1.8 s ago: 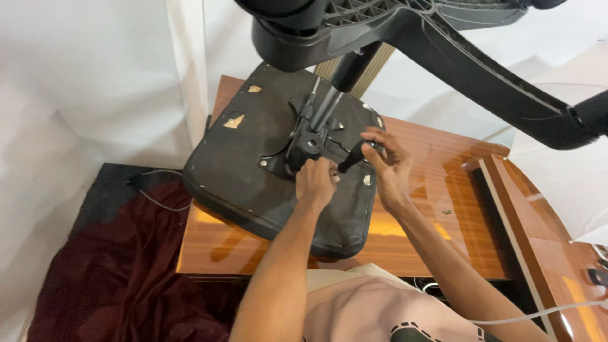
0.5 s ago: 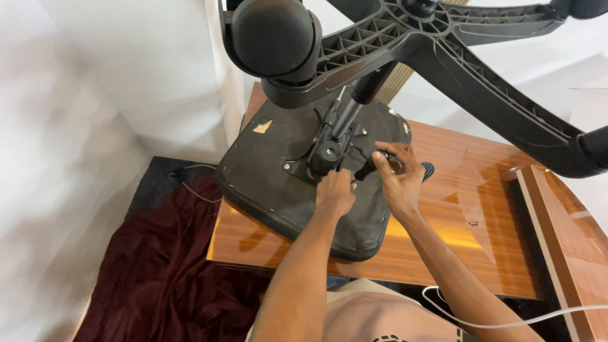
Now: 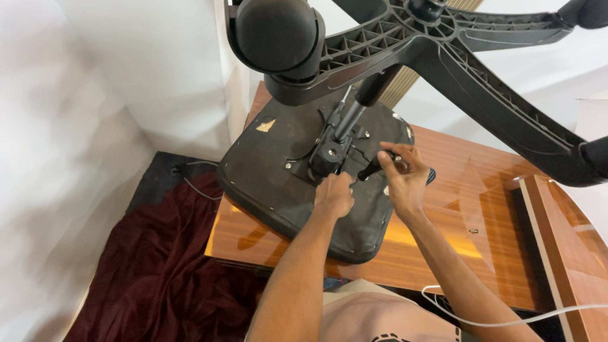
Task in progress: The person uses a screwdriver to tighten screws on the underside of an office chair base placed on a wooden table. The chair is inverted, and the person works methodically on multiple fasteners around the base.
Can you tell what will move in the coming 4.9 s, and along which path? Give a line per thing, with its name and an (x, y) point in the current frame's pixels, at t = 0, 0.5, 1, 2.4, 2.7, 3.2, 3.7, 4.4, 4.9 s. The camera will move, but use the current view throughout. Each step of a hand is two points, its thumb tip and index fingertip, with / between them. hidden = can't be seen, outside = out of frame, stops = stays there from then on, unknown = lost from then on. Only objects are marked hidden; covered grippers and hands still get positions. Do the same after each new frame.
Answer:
left hand: (351, 191)/(352, 180) (345, 200)/(350, 181) (343, 204)/(349, 184) (350, 208)/(348, 191) (348, 206)/(348, 190) (364, 187)/(359, 173) (320, 240)/(330, 204) (311, 235)/(334, 204) (317, 228)/(334, 202)
right hand: (382, 157)/(383, 147) (387, 154)/(387, 145) (384, 156)/(380, 147) (376, 158)/(378, 151) (388, 162)/(381, 153) (385, 163)/(378, 151) (381, 166)/(384, 146) (374, 166)/(385, 149) (358, 175)/(380, 142)

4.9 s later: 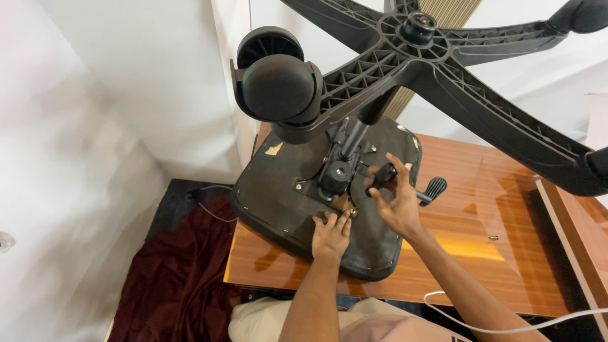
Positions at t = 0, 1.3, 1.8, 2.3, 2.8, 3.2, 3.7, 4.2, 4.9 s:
left hand: (333, 243)/(348, 216) (326, 251)/(347, 219) (328, 248)/(346, 219) (328, 251)/(346, 220) (327, 255)/(348, 220) (328, 253)/(347, 219) (326, 256)/(347, 219) (329, 249)/(347, 218) (329, 249)/(346, 219)

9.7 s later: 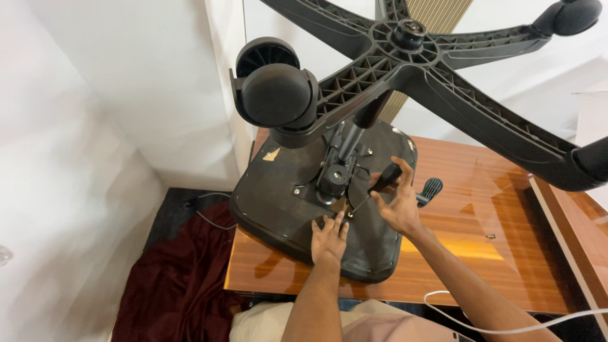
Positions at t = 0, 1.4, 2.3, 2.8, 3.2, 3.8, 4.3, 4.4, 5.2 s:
black office chair: (358, 127) (358, 127) (358, 127) (363, 125) (362, 128) (359, 112) (357, 117) (355, 117) (351, 121)
black-handled screwdriver: (379, 185) (370, 189) (378, 188) (442, 197) (444, 209) (399, 222) (392, 245) (391, 246) (436, 235)
brass-coloured screw: (351, 215) (352, 215) (354, 216) (289, 165) stops
left hand: (326, 260)/(346, 222) (329, 254)/(346, 221) (333, 252)/(348, 222) (323, 261)/(315, 248) (331, 245)/(288, 254) (279, 205)/(257, 194) (262, 209)/(238, 191) (262, 217)/(243, 204) (271, 232)/(259, 233)
right hand: (368, 192)/(393, 158) (361, 198)/(380, 165) (367, 196)/(388, 164) (425, 198)/(430, 186) (414, 201)/(421, 198) (385, 228)/(387, 221) (358, 245)/(373, 245) (356, 246)/(371, 245) (405, 214)/(423, 225)

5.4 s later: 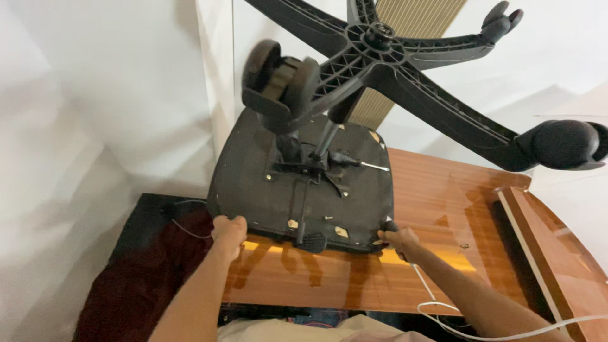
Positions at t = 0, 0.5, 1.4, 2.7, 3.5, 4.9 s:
black-handled screwdriver: (407, 255) (404, 261) (384, 208) (384, 207) (384, 207) (366, 208)
left hand: (240, 221)/(228, 221) (293, 213)/(262, 192) (335, 205)/(334, 202) (336, 219)/(339, 218) (332, 231)/(328, 228) (331, 226)/(327, 226)
right hand: (377, 232)/(391, 243) (373, 239)/(383, 250) (385, 206)/(391, 196) (383, 206)/(392, 195) (384, 204)/(393, 195) (368, 208)/(378, 189)

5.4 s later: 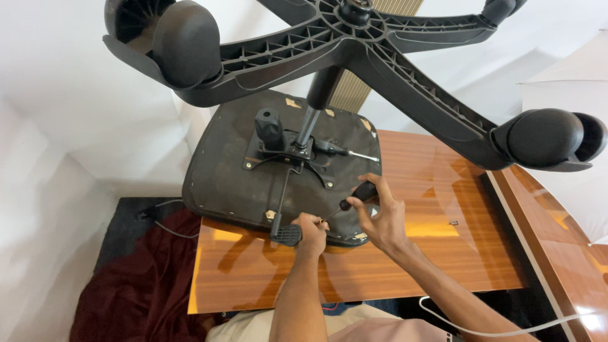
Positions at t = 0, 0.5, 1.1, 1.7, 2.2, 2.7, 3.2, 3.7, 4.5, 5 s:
black-handled screwdriver: (351, 200) (348, 205) (343, 199) stops
right hand: (352, 199)/(362, 179) (354, 208)/(355, 191) (332, 200)/(352, 173) (328, 209)/(343, 180) (330, 205)/(344, 172) (327, 209)/(355, 174) (325, 204)/(344, 174) (325, 208)/(344, 179) (326, 207)/(350, 176) (330, 206)/(349, 172)

